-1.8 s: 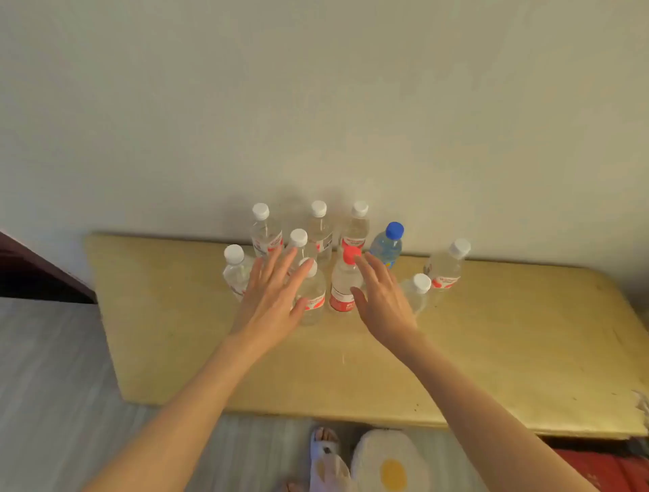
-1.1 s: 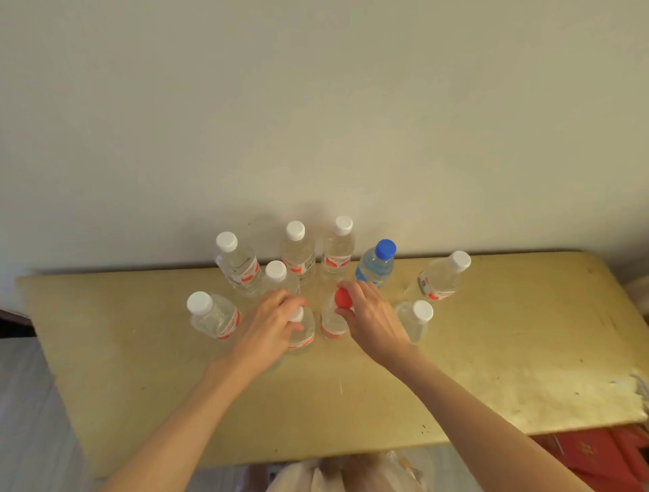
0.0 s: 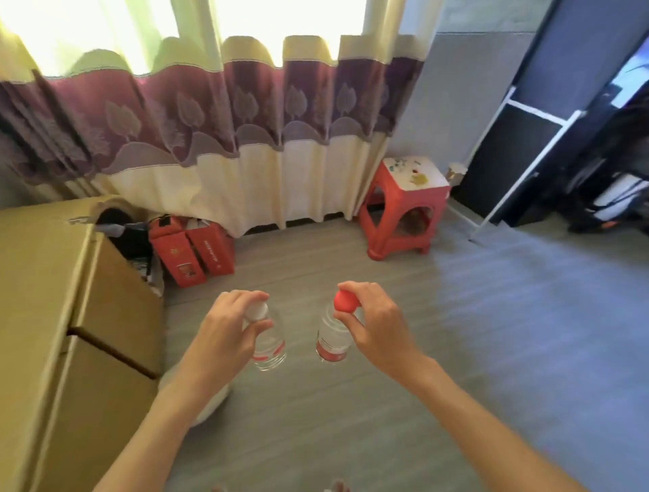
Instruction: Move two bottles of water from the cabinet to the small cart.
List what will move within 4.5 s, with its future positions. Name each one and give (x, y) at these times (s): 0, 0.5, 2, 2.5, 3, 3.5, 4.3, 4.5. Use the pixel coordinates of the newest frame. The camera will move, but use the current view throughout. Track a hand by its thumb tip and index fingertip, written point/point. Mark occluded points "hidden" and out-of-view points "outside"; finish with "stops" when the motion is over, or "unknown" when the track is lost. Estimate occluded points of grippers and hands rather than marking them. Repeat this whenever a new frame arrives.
red-capped water bottle: (336, 331) outside outside outside outside outside outside outside
white-capped water bottle: (266, 340) (589, 306) outside outside outside outside outside outside
left hand: (266, 323)/(266, 297) (604, 288)/(609, 270) outside outside outside outside outside outside
right hand: (336, 315)/(339, 290) outside outside outside outside outside outside outside

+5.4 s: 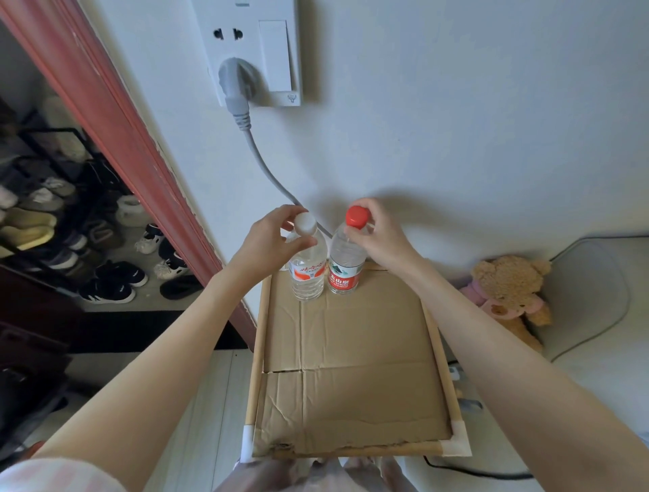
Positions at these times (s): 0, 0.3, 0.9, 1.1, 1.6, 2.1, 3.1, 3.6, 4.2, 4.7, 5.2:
red-capped water bottle: (347, 257) (345, 256) (345, 253) (348, 252) (361, 250) (361, 250) (366, 265) stops
white-capped water bottle: (308, 261) (307, 259) (305, 257) (306, 255) (324, 251) (322, 251) (331, 267) stops
left hand: (315, 239)/(309, 214) (308, 230)/(308, 207) (311, 285)/(288, 260) (310, 282)/(296, 260) (322, 275)/(310, 255) (324, 279)/(308, 259) outside unknown
right hand: (345, 229)/(346, 209) (345, 228)/(345, 204) (332, 282)/(344, 256) (336, 280)/(347, 254) (350, 279)/(360, 257) (350, 280)/(363, 259) outside unknown

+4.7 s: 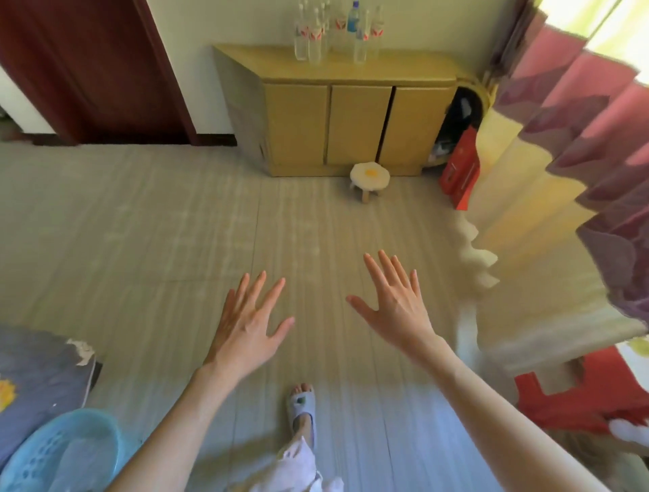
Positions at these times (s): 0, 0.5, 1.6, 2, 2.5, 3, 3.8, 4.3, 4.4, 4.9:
white-capped water bottle: (301, 33) (301, 33) (301, 33) (301, 33) (301, 33) (306, 31) (341, 51) (339, 142) (341, 168) (353, 329)
white-capped water bottle: (315, 39) (315, 39) (315, 39) (315, 39) (315, 39) (320, 36) (342, 59) (311, 157) (307, 185) (279, 359)
left hand: (291, 318)/(280, 275) (300, 131)/(293, 117) (291, 18)/(286, 8) (291, 13)/(289, 1) (299, 12)/(302, 3) (308, 6)/(311, 3) (341, 20)/(349, 14) (343, 104)/(354, 102) (346, 130)/(357, 131) (366, 312)/(371, 318)
right hand: (349, 295)/(368, 250) (334, 128)/(350, 104) (315, 21)/(323, 10) (313, 10)/(320, 2) (311, 14)/(314, 9) (320, 13)/(325, 10) (339, 13)/(352, 26) (318, 103)/(321, 125) (315, 133)/(315, 154) (289, 339)/(277, 367)

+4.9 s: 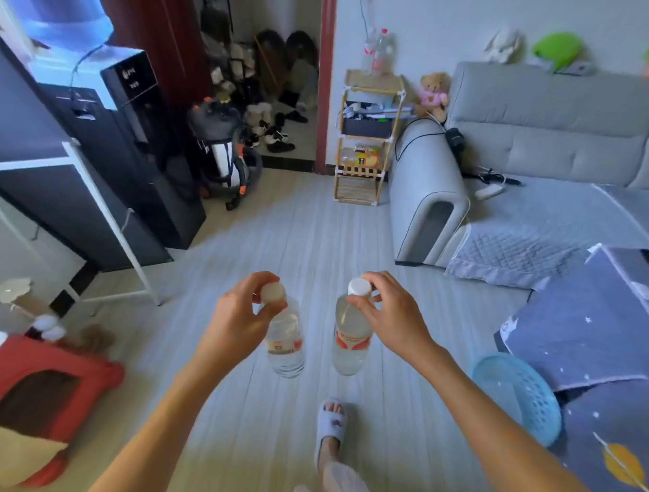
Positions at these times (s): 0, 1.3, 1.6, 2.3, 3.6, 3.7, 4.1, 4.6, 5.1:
white-capped water bottle: (284, 336) (339, 100) (356, 72) (366, 45) stops
white-capped water bottle: (352, 332) (365, 105) (382, 78) (391, 48) stops
left hand: (281, 299)/(282, 284) (342, 77)/(342, 72) (360, 52)/(362, 46) (369, 29)/(370, 25) stops
right hand: (347, 294)/(356, 282) (366, 82)/(370, 82) (384, 57)/(387, 58) (393, 32)/(397, 32) stops

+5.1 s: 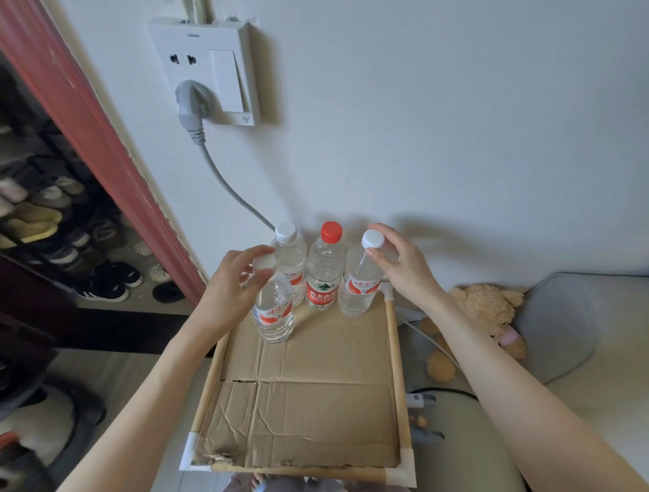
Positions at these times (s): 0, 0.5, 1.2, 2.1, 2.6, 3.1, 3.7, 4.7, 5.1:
white-capped water bottle: (273, 304) (271, 300) (279, 298) (283, 295) (282, 296) (282, 296) (282, 296) hidden hidden
left hand: (271, 266)/(276, 247) (282, 286)/(265, 257) (281, 320)/(273, 292) (283, 315)/(273, 292) (287, 316)/(271, 299) (274, 334)/(253, 308) outside unknown
right hand: (366, 249)/(366, 229) (350, 282)/(372, 245) (344, 281)/(363, 270) (349, 290)/(368, 277) (352, 299)/(365, 286) (341, 318)/(370, 293) outside/(255, 442) unknown

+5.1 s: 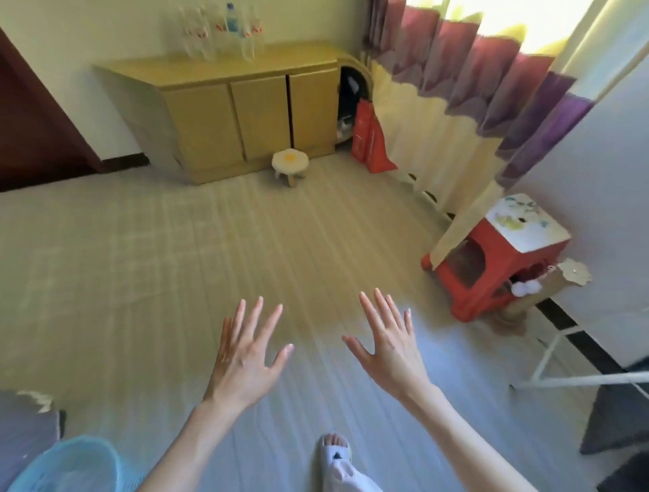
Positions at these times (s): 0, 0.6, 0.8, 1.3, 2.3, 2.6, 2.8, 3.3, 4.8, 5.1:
white-capped water bottle: (204, 37) (204, 37) (204, 37) (204, 37) (204, 37) (204, 37) (204, 37) (204, 37) (256, 132) (279, 182)
white-capped water bottle: (246, 39) (246, 39) (246, 39) (246, 39) (246, 39) (246, 39) (246, 39) (245, 38) (211, 160) (213, 216)
left hand: (290, 345)/(280, 304) (209, 148)/(197, 137) (193, 102)/(183, 93) (186, 49)/(177, 43) (185, 5)/(181, 3) (196, 12)/(191, 4) (197, 15)/(196, 7) (200, 17)/(199, 12) (242, 94)/(255, 94) (263, 143)/(277, 146)
right hand: (347, 333)/(362, 288) (255, 142)/(265, 121) (239, 109)/(247, 88) (222, 56)/(229, 42) (226, 14)/(231, 2) (236, 15)/(239, 4) (237, 14)/(239, 10) (240, 18)/(241, 14) (205, 120)/(210, 120) (203, 177)/(205, 182)

